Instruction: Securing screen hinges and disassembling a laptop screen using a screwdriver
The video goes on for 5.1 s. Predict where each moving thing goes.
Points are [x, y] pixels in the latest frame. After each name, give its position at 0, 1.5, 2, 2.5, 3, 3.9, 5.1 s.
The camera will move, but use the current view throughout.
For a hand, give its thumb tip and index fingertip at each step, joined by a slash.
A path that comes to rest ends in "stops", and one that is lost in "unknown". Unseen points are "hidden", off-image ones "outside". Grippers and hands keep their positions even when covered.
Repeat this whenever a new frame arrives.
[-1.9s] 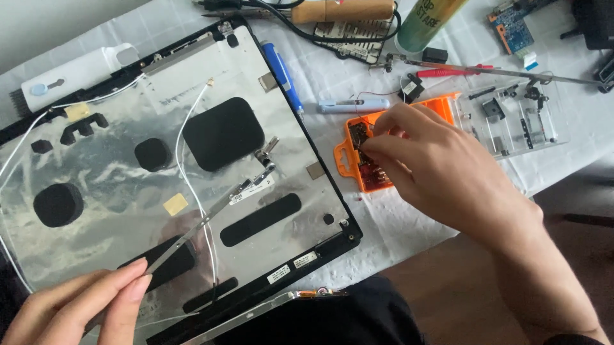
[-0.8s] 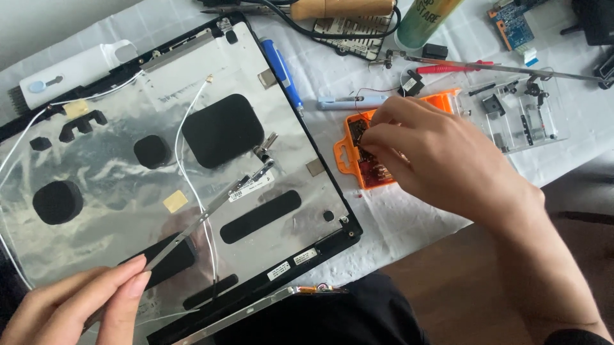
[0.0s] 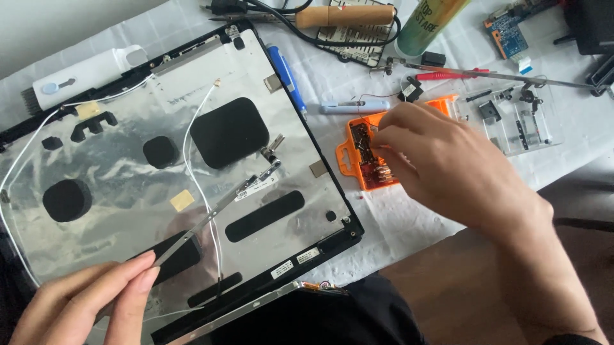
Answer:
long metal hinge bracket: [201, 224] [204, 227] [206, 228] [208, 229] [206, 229] [158, 266] [160, 268]
left hand: [147, 271]/[147, 255] [150, 267]/[151, 256] [152, 266]/[151, 257] [153, 269]/[154, 259] [151, 271]/[154, 260] [154, 278]/[148, 262] [150, 284]/[147, 267]
right hand: [387, 155]/[382, 147] [373, 141]/[369, 129] [369, 146]/[365, 137] [376, 135]/[374, 131] [362, 133]/[373, 140] [258, 198]/[249, 185] [267, 190]/[236, 196]

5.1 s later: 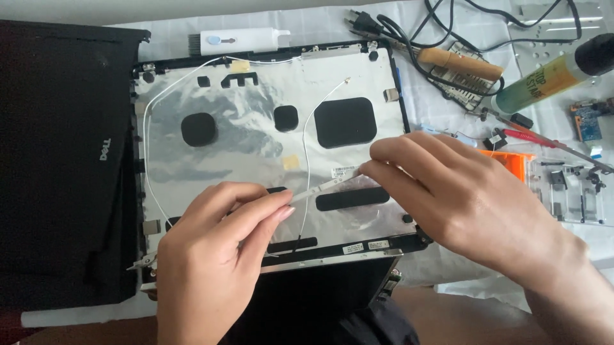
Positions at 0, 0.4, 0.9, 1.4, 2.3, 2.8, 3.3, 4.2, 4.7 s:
long metal hinge bracket: [293, 199] [294, 197] [300, 203] [289, 249] [302, 219] [322, 203] [319, 196] [273, 267] [245, 255]
blue and grey screwdriver: [401, 99] [401, 99] [401, 99] [401, 99] [401, 99] [401, 99] [404, 113] [260, 142] [174, 276]
tiny black screw: hidden hidden hidden [369, 232] [388, 209] [394, 198] [393, 193] [366, 243] [348, 236]
left hand: [284, 209]/[287, 194] [282, 208]/[286, 194] [281, 216]/[283, 201] [261, 254]/[267, 243] [288, 260]/[291, 200] [408, 82]/[399, 95] [401, 87]/[402, 90] [177, 66]/[167, 43] [110, 306]/[82, 76]
right hand: [396, 168]/[372, 164] [384, 175]/[374, 166] [399, 177]/[389, 154] [415, 241]/[398, 212] [406, 210]/[396, 202] [408, 198]/[403, 197] [406, 193]/[404, 198] [378, 239]/[376, 239] [361, 232]/[352, 227]

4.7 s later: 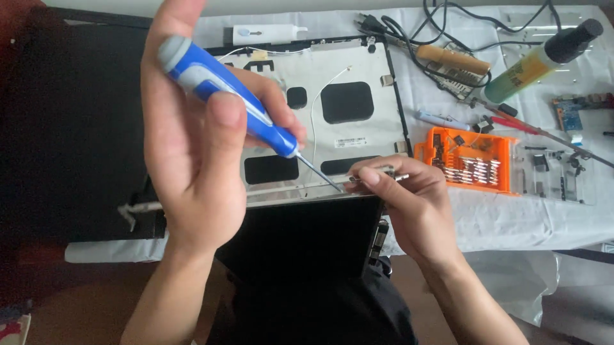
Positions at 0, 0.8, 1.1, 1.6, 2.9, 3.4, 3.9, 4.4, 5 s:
long metal hinge bracket: [269, 191] [289, 191] [291, 193] [297, 196] [288, 198] [290, 197] [288, 197] [300, 196] [294, 198]
blue and grey screwdriver: [249, 115] [308, 80] [324, 77] [342, 75] [421, 53] [444, 51] [438, 50] [469, 40] [457, 46]
tiny black screw: [353, 179] [366, 183] [366, 185] [365, 187] [386, 178] [390, 178] [387, 180] [396, 179] [394, 182]
left hand: [228, 101]/[200, 6] [302, 66]/outside [319, 58]/outside [340, 63]/outside [399, 43]/outside [420, 51]/outside [419, 69]/outside [454, 84]/outside [449, 92]/outside
right hand: [364, 174]/[357, 173] [384, 179]/[372, 174] [384, 180]/[372, 177] [381, 183]/[372, 180] stops

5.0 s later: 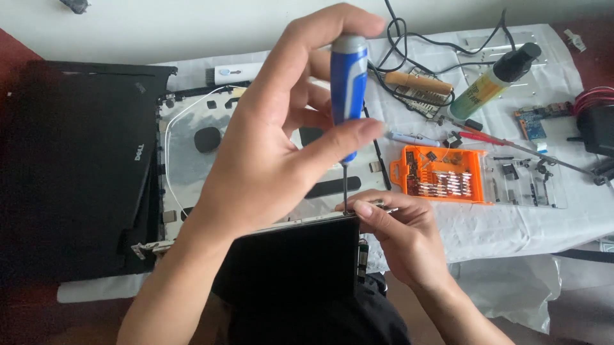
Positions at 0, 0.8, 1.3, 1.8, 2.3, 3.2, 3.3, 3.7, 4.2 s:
left hand: [386, 130]/[367, 38] [356, 118]/[343, 10] [379, 117]/[359, 32] [372, 106]/[357, 34] [364, 95]/[363, 36] [390, 109]/[377, 45] [365, 83]/[373, 39] [382, 90]/[377, 45] [386, 107]/[376, 54]

